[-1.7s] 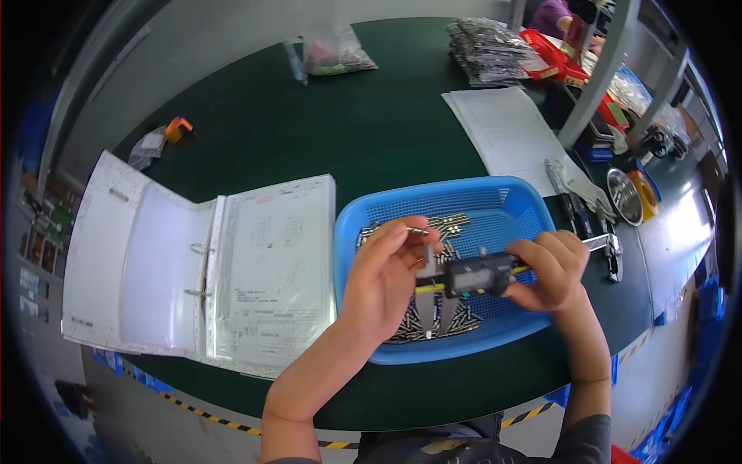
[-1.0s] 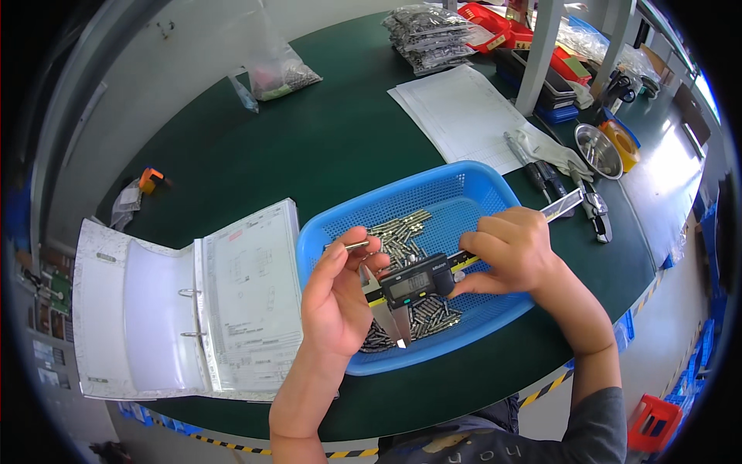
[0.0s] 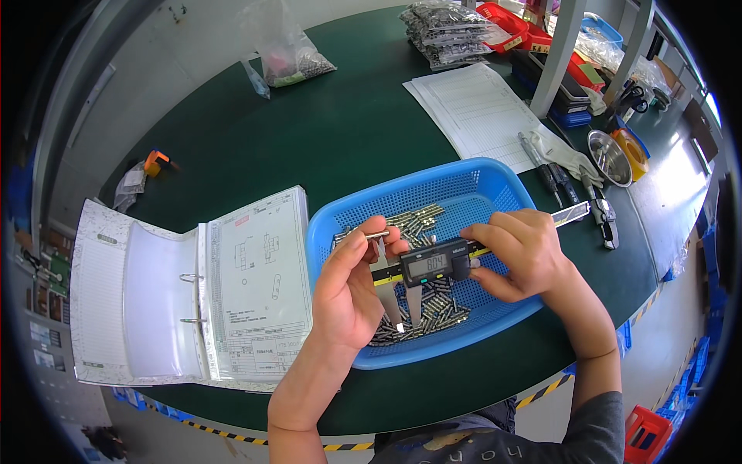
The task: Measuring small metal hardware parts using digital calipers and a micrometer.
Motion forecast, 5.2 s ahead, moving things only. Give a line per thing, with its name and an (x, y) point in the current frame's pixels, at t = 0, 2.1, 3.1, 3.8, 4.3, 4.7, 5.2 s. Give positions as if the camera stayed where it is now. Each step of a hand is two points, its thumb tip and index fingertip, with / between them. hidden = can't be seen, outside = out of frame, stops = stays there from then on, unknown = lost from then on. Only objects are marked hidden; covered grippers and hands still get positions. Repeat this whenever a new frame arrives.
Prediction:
left hand: (355, 241)/(376, 221) (352, 239)/(372, 226) (351, 237)/(377, 227) (353, 235)/(376, 226) (348, 236)/(354, 255) (356, 233)/(389, 230) (354, 238)/(378, 228)

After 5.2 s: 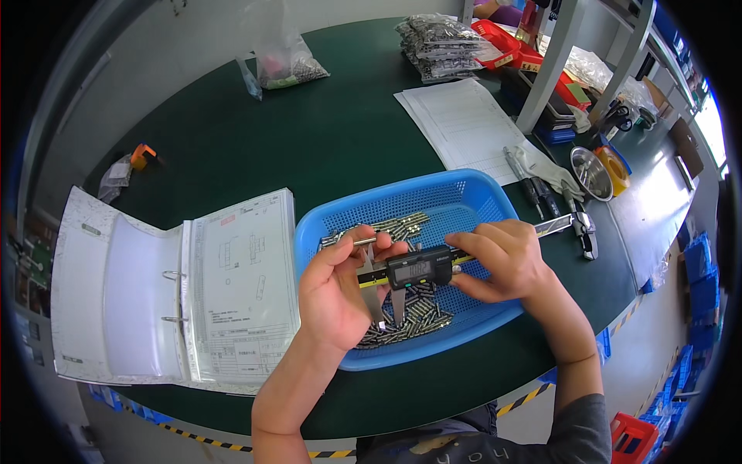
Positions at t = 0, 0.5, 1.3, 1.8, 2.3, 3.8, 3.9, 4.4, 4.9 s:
left hand: (345, 240)/(369, 230) (345, 234)/(367, 225) (348, 241)/(373, 225) (347, 240)/(371, 225) (346, 240)/(367, 224) (345, 239)/(369, 221) (345, 239)/(371, 221) (344, 240)/(364, 227) (394, 283)/(393, 262)
right hand: (459, 273)/(459, 240) (457, 279)/(469, 246) (460, 285)/(479, 244) (459, 277)/(481, 240) unknown

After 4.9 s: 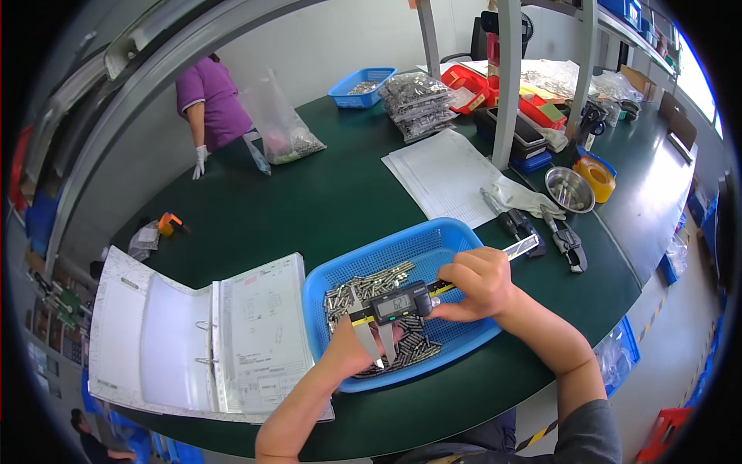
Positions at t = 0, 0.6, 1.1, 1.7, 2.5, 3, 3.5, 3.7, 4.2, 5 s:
left hand: (382, 320)/(382, 304) (351, 330)/(352, 321) (357, 288)/(364, 279) (338, 289)/(347, 273) (334, 289)/(350, 280) stops
right hand: (430, 310)/(450, 281) (424, 309)/(446, 279) (427, 307)/(449, 279) (429, 309)/(448, 280) (429, 312)/(445, 283) (429, 311)/(441, 280) (430, 308)/(438, 280) stops

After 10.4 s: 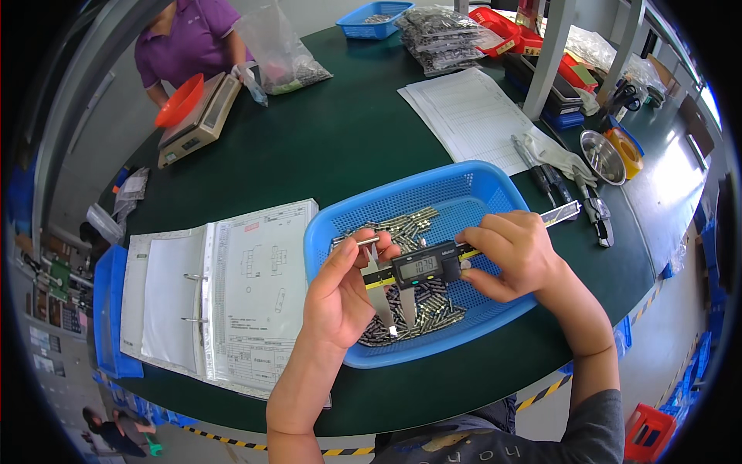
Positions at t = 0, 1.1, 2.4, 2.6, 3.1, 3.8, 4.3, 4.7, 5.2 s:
digital caliper: (423, 264) (448, 262) (478, 248) (477, 249) (466, 247) (431, 275) (442, 272) (428, 264) (427, 262)
small metal pin: (368, 241) (380, 243) (391, 236) (392, 237) (385, 236) (372, 238) (379, 237) (370, 239) (369, 238)
left hand: (347, 244)/(369, 232) (361, 248)/(385, 229) (371, 239)/(397, 225) (374, 238)/(397, 224) (368, 239)/(392, 223) (354, 246)/(373, 226) (361, 243)/(383, 226) (351, 243)/(374, 225) (346, 242)/(370, 228)
right hand: (469, 270)/(473, 239) (475, 272)/(480, 236) (492, 262)/(498, 222) (490, 263)/(492, 221) (484, 259)/(489, 217) (463, 279)/(499, 243) (462, 285)/(495, 238) (464, 272)/(486, 235) (469, 268)/(482, 234)

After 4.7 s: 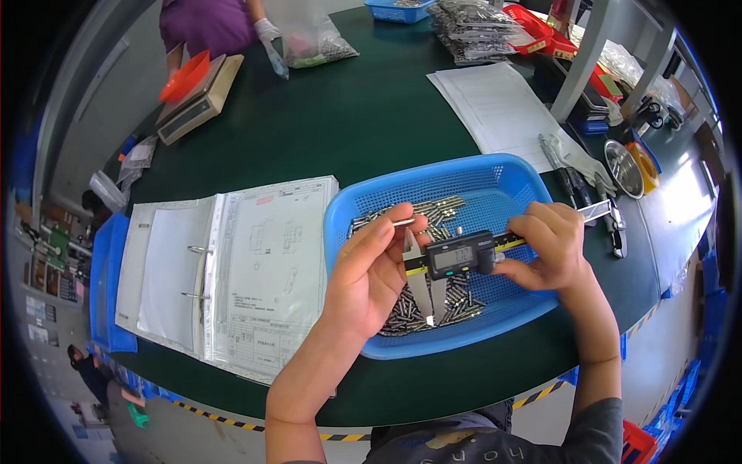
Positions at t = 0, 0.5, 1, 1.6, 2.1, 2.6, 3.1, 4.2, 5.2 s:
left hand: (382, 226)/(407, 209) (376, 224)/(403, 211) (376, 225)/(405, 212) (378, 225)/(407, 213) (378, 226)/(407, 213) (375, 224)/(405, 211) (375, 227)/(407, 210) (382, 256)/(384, 251) (419, 267)/(423, 240)
right hand: (493, 267)/(519, 231) (498, 263)/(515, 230) (501, 263)/(514, 231) (505, 263)/(512, 232) (507, 259)/(511, 232) (496, 265)/(511, 232) (502, 263)/(509, 236) (489, 273)/(531, 241) (492, 259)/(531, 235)

